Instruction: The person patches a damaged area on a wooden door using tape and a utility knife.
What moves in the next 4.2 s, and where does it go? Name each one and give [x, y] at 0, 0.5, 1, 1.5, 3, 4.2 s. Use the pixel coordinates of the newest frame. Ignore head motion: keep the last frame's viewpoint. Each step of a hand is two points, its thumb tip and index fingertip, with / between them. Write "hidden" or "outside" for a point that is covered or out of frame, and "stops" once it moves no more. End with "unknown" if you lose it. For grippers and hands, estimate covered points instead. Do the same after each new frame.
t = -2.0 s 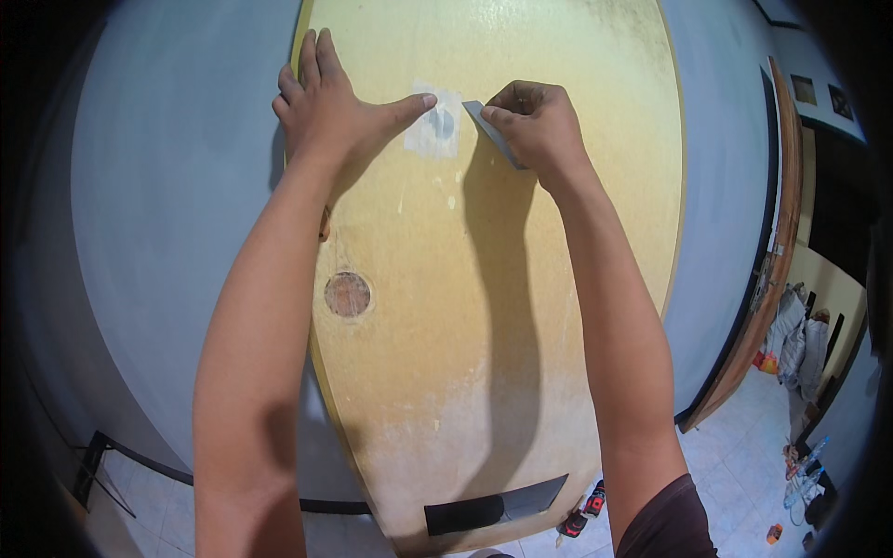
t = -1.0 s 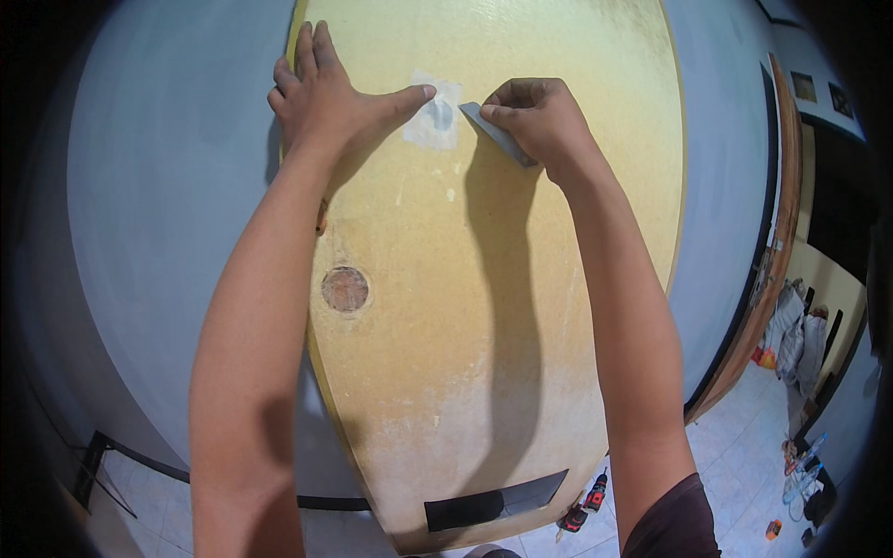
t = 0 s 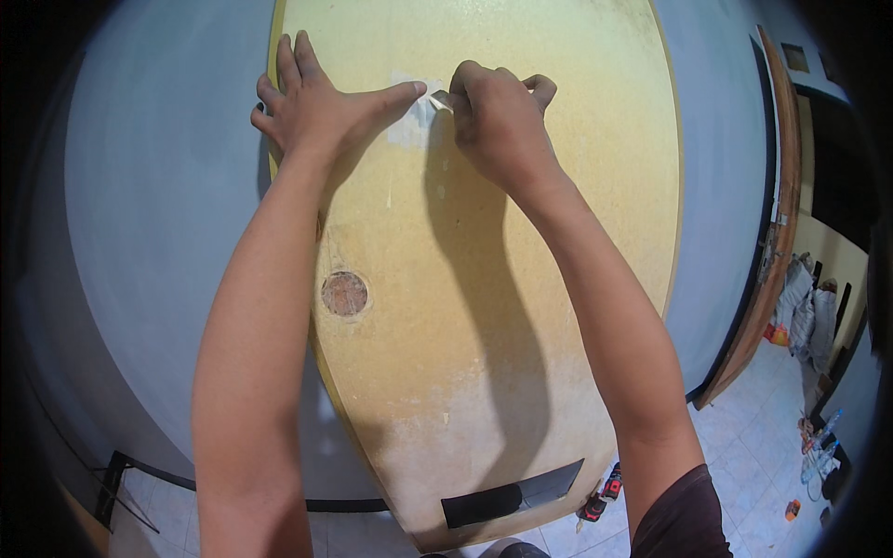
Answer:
right hand: [462, 96]/[463, 100] [461, 97]/[460, 98] [463, 103]/[456, 101] [471, 107]/[463, 108] [442, 145]/[444, 148] [444, 130]/[440, 137]

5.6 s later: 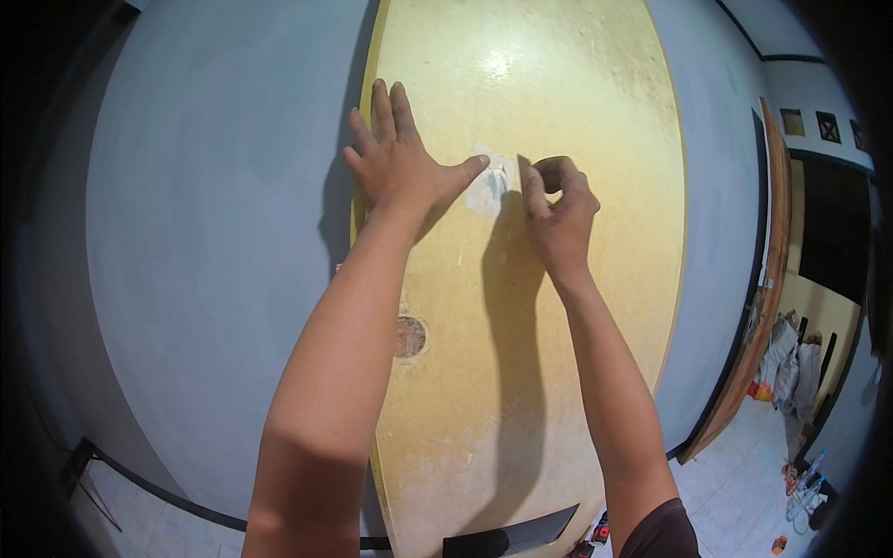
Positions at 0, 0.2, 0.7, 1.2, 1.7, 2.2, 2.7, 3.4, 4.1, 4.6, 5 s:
grey utility knife blade: [523, 173] [557, 200] [511, 277] [480, 351] [447, 523] outside outside outside outside outside hidden
strip of masking tape: [488, 204] [488, 204] [488, 204] [488, 204] [500, 177] [506, 171] [513, 180] [513, 200] [493, 227] [499, 210] [483, 212]
left hand: [473, 163]/[392, 87] [473, 165]/[394, 89] [507, 258]/[490, 240] [478, 362]/[473, 362] [447, 529]/[443, 527] outside outside outside stops
right hand: [530, 171]/[536, 178] [564, 178]/[567, 183] [526, 242]/[520, 246] [523, 175]/[532, 171] [505, 170]/[513, 174] [511, 173]/[520, 181] [540, 191]/[543, 147] [523, 217]/[524, 207] [493, 250]/[505, 232] [501, 220]/[506, 215] [482, 227]/[487, 224]

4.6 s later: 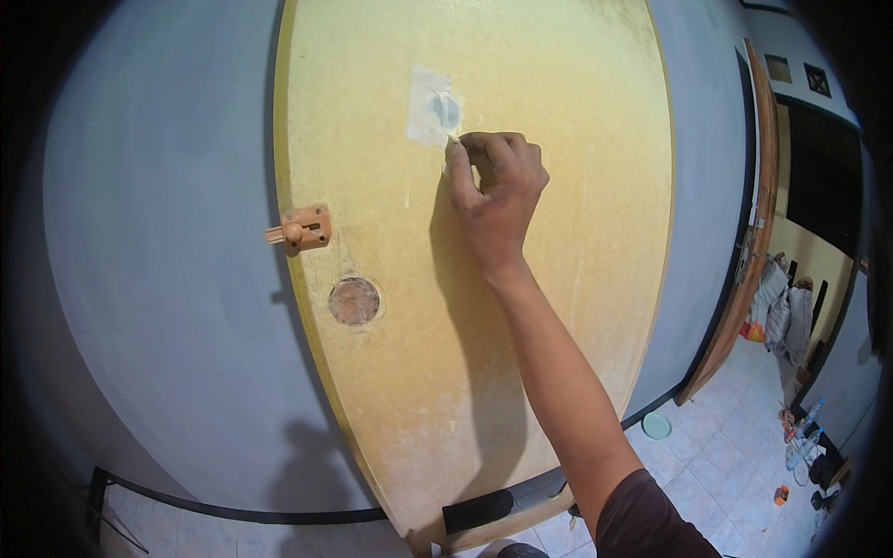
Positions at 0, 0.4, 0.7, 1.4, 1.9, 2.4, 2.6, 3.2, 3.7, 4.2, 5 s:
grey utility knife blade: [435, 551] hidden hidden hidden hidden hidden hidden [428, 557] outside outside outside
strip of masking tape: [452, 141] [433, 145] [437, 148] [426, 137] [418, 133] [414, 135] [408, 134] [419, 398] hidden hidden hidden
right hand: [455, 152]/[462, 146] [434, 162]/[439, 158] [443, 153]/[458, 148] [428, 149]/[431, 151] [415, 147]/[421, 145] [407, 154]/[413, 149] [401, 161]/[409, 152] [444, 406]/[449, 403] outside outside [502, 173]/[520, 144]

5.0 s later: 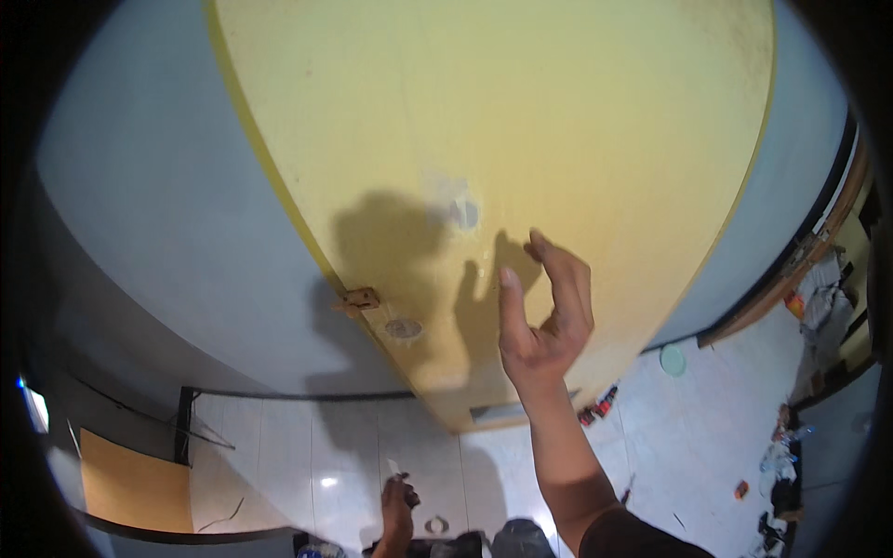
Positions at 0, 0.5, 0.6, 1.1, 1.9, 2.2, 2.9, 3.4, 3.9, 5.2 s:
grey utility knife blade: [395, 472] outside outside outside outside outside outside outside outside outside
piece of masking tape: [448, 190] [448, 190] [448, 190] [437, 194] [444, 201] [446, 198] [440, 189] [439, 189] [441, 188] [444, 281]
left hand: [395, 477]/[405, 478] outside outside outside outside outside outside outside outside outside
right hand: [508, 277]/[533, 245] [453, 229]/[464, 196] [458, 227]/[469, 198] [466, 211]/[472, 193] [472, 216]/[487, 192] [464, 207]/[472, 199] [456, 195]/[466, 190] [451, 186]/[462, 172] [457, 193]/[465, 171] [460, 297]/[454, 285]

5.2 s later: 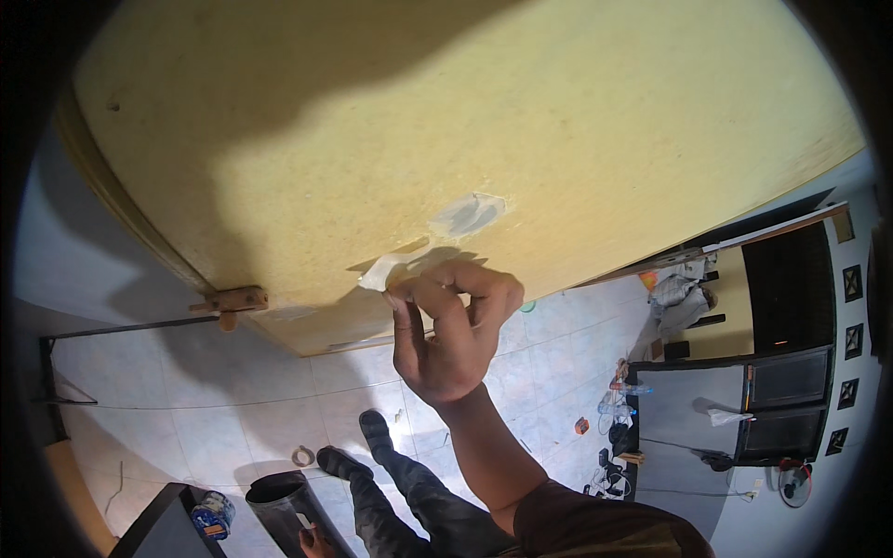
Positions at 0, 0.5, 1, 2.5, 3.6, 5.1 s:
grey utility knife blade: [304, 523] [288, 501] [302, 556] hidden [219, 460] hidden
yellow door panel: [467, 146] [467, 146] [467, 146] [467, 146] [467, 146] [598, 233]
piece of masking tape: [382, 272] [414, 427] hidden hidden hidden hidden
left hand: [307, 523]/[311, 530] [302, 506]/[303, 507] [318, 555]/outside outside [260, 482]/[237, 469] unknown
right hand: [398, 294]/[402, 287] [422, 424]/[419, 423] [390, 241]/[459, 294] [364, 274]/[404, 298] [639, 279]/[622, 264] [817, 491]/[806, 456]

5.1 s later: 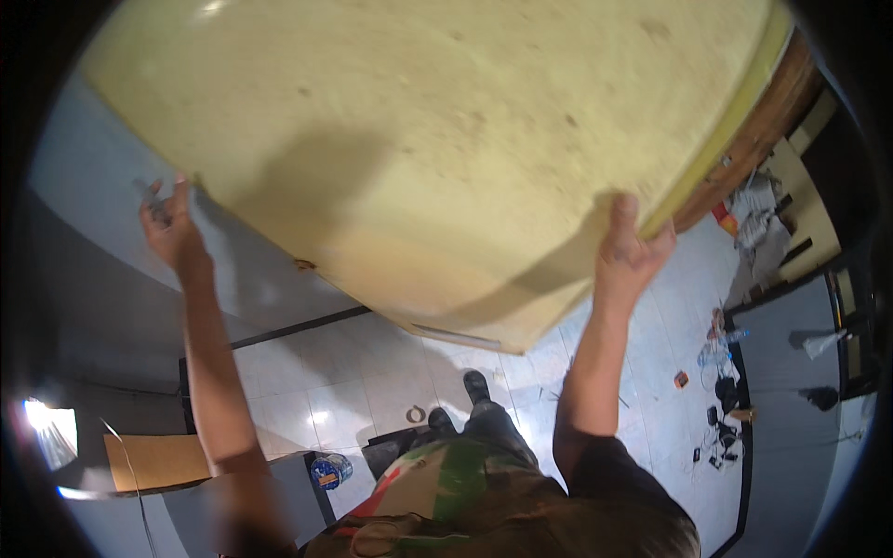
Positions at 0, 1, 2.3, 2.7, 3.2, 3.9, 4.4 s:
grey utility knife blade: [151, 199] outside hidden hidden hidden hidden hidden
yellow door panel: [446, 153] [306, 172] [168, 298] [140, 318] [131, 344] [204, 154] [307, 126]
left hand: [179, 180]/[165, 182] outside/[216, 550] unknown
right hand: [615, 185]/[629, 184] [388, 528]/[428, 508] [191, 515]/[150, 470] [282, 138]/[303, 124] [271, 151]/[270, 166] [483, 69]/[460, 100] [535, 82]/[509, 111]

